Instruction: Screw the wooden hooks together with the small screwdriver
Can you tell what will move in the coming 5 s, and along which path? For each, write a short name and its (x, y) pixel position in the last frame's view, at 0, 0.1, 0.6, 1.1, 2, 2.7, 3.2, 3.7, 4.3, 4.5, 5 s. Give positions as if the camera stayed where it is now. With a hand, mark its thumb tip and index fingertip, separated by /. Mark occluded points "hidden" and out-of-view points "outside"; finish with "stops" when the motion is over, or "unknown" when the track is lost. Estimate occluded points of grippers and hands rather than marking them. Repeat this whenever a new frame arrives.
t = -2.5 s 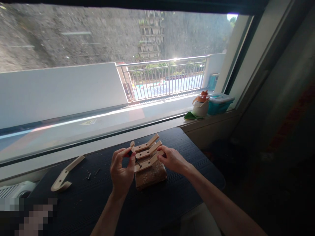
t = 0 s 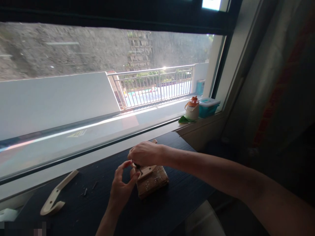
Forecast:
small dark screwdriver: (137, 167) (139, 166) (138, 167) (139, 167) (140, 168) (139, 169) (146, 162) (148, 163) stops
left hand: (137, 172)/(130, 161) (138, 175)/(128, 163) (135, 180)/(131, 178) (138, 179)/(130, 169) (139, 179)/(131, 167) (138, 179)/(133, 168) (140, 179)/(131, 167) (139, 178)/(131, 167) (138, 180)/(134, 171) (145, 182)/(148, 172) (149, 178)/(152, 170)
right hand: (136, 161)/(136, 162) (135, 160)/(137, 160) (135, 164)/(134, 166) (137, 164)/(135, 162) (134, 163)/(137, 162) (133, 165)/(136, 164) (139, 155)/(145, 154) (143, 154)/(148, 155) (144, 157)/(148, 157) (143, 159)/(144, 159) (146, 158)/(147, 160)

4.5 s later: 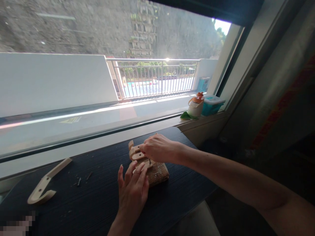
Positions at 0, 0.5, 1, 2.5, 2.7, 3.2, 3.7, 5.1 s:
left hand: (144, 178)/(149, 167) (148, 173)/(152, 165) (148, 173)/(151, 165) (149, 173)/(151, 163) (149, 173)/(151, 165) (149, 173)/(151, 164) (149, 173)/(152, 164) (147, 171)/(152, 167)
right hand: (145, 153)/(146, 153) (147, 153)/(148, 155) (148, 150)/(147, 153) (149, 154)/(147, 152) (147, 152)/(148, 152) (148, 151)/(147, 152) stops

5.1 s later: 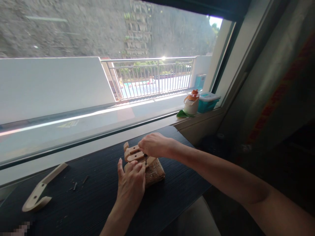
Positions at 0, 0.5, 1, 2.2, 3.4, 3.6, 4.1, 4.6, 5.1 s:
right hand: (143, 150)/(144, 152) (139, 149)/(142, 150) (138, 152)/(141, 151) (140, 148)/(143, 147) (136, 152)/(139, 152) (136, 149)/(141, 148) (139, 149)/(143, 152) (141, 151)/(142, 153) (141, 155)/(142, 152)

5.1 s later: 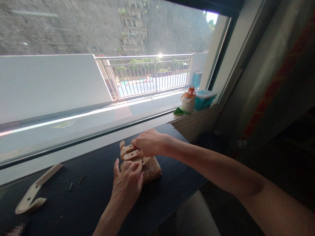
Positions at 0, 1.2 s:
right hand: (136, 153)/(138, 151) (134, 147)/(137, 149)

